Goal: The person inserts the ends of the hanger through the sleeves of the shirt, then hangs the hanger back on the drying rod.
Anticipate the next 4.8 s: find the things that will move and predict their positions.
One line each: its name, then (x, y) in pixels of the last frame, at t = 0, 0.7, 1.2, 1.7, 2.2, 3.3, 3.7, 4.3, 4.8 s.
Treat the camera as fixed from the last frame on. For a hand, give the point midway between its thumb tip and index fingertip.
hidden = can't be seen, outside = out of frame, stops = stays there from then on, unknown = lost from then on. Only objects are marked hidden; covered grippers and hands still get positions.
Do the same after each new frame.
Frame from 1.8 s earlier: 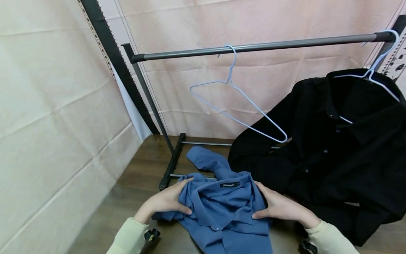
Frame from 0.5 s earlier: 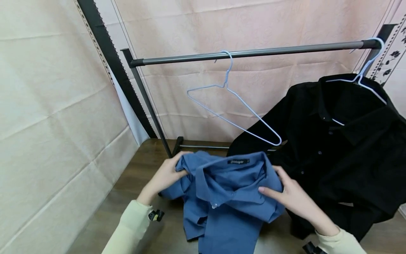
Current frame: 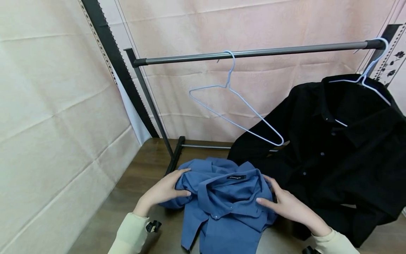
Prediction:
light blue wire hanger: (228, 88) (228, 88) (228, 88) (228, 88) (228, 88) (227, 88) (226, 88) (226, 86) (243, 80)
left hand: (190, 180) (214, 184) (212, 178) (209, 162) (206, 154) (204, 157) (201, 157) (197, 157) (194, 155)
right hand: (260, 186) (244, 177) (239, 171) (230, 150) (226, 151) (266, 118) (258, 119) (261, 119) (283, 121)

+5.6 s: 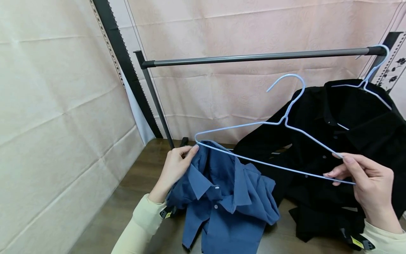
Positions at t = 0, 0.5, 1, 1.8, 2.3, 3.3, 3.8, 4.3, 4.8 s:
blue button-up shirt: (224, 200) (224, 199) (225, 198) (219, 195) (216, 191) (212, 187) (212, 193) (212, 198) (213, 197)
light blue wire hanger: (283, 124) (272, 138) (252, 142) (234, 138) (239, 132) (251, 130) (240, 138) (230, 143) (230, 142)
left hand: (197, 150) (197, 148) (206, 150) (227, 152) (186, 144) (151, 141) (173, 147) (179, 156) (187, 139)
right hand: (339, 158) (337, 165) (310, 169) (276, 168) (280, 166) (285, 166) (284, 168) (280, 168) (280, 169)

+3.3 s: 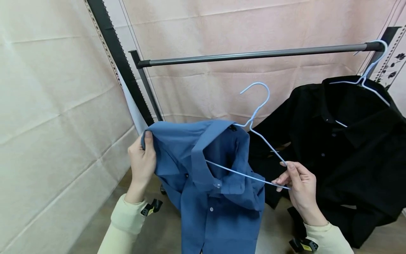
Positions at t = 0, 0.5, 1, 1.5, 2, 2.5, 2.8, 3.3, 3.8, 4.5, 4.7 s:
blue button-up shirt: (209, 187) (208, 193) (209, 198) (210, 197) (209, 197) (207, 196) (204, 197) (205, 196) (204, 194) (205, 197) (205, 198)
light blue wire hanger: (248, 128) (237, 138) (228, 142) (227, 141) (223, 145) (221, 146) (219, 149) (226, 147) (237, 143) (224, 148) (223, 150)
left hand: (146, 142) (169, 147) (176, 156) (183, 139) (194, 138) (202, 138) (206, 140) (198, 135) (186, 130) (214, 145) (217, 154)
right hand: (283, 165) (281, 166) (278, 167) (277, 168) (274, 170) (272, 171) (266, 175) (274, 176) (278, 178) (269, 176) (271, 176)

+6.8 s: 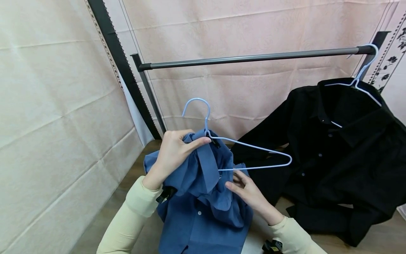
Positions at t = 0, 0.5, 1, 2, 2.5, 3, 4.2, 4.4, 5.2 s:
blue button-up shirt: (200, 192) (202, 190) (205, 189) (211, 190) (210, 187) (209, 186) (212, 186) (211, 185) (211, 191)
light blue wire hanger: (207, 136) (201, 133) (198, 134) (222, 135) (213, 126) (208, 126) (213, 127) (213, 127) (226, 139)
left hand: (196, 145) (189, 141) (189, 136) (174, 148) (161, 143) (158, 144) (162, 152) (161, 152) (174, 158)
right hand: (225, 177) (239, 169) (251, 165) (279, 158) (276, 157) (277, 161) (284, 152) (285, 151) (266, 162)

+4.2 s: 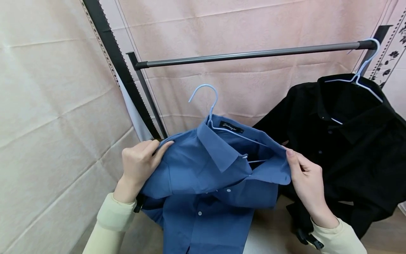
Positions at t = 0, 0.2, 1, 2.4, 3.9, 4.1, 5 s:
blue button-up shirt: (211, 186) (209, 185) (210, 191) (223, 191) (223, 204) (224, 205) (227, 207)
light blue wire hanger: (211, 126) (211, 126) (224, 138) (260, 138) (252, 165) (251, 167) (246, 161)
left hand: (159, 152) (158, 152) (171, 158) (181, 147) (196, 177) (195, 178) (193, 173)
right hand: (283, 151) (284, 150) (265, 161) (279, 150) (273, 178) (276, 176) (280, 176)

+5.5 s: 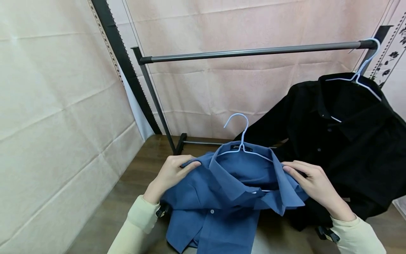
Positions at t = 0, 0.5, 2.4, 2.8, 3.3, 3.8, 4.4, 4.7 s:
blue button-up shirt: (227, 198) (227, 198) (229, 172) (229, 179) (228, 186) (235, 179) (241, 168) (244, 157)
light blue wire hanger: (242, 150) (239, 149) (215, 98) (229, 103) (234, 116) (243, 110) (253, 90) (266, 74)
left hand: (197, 165) (195, 167) (169, 126) (178, 129) (178, 130) (175, 130) (197, 151) (185, 139)
right hand: (283, 168) (283, 164) (311, 135) (311, 118) (296, 136) (306, 132) (315, 123) (323, 116)

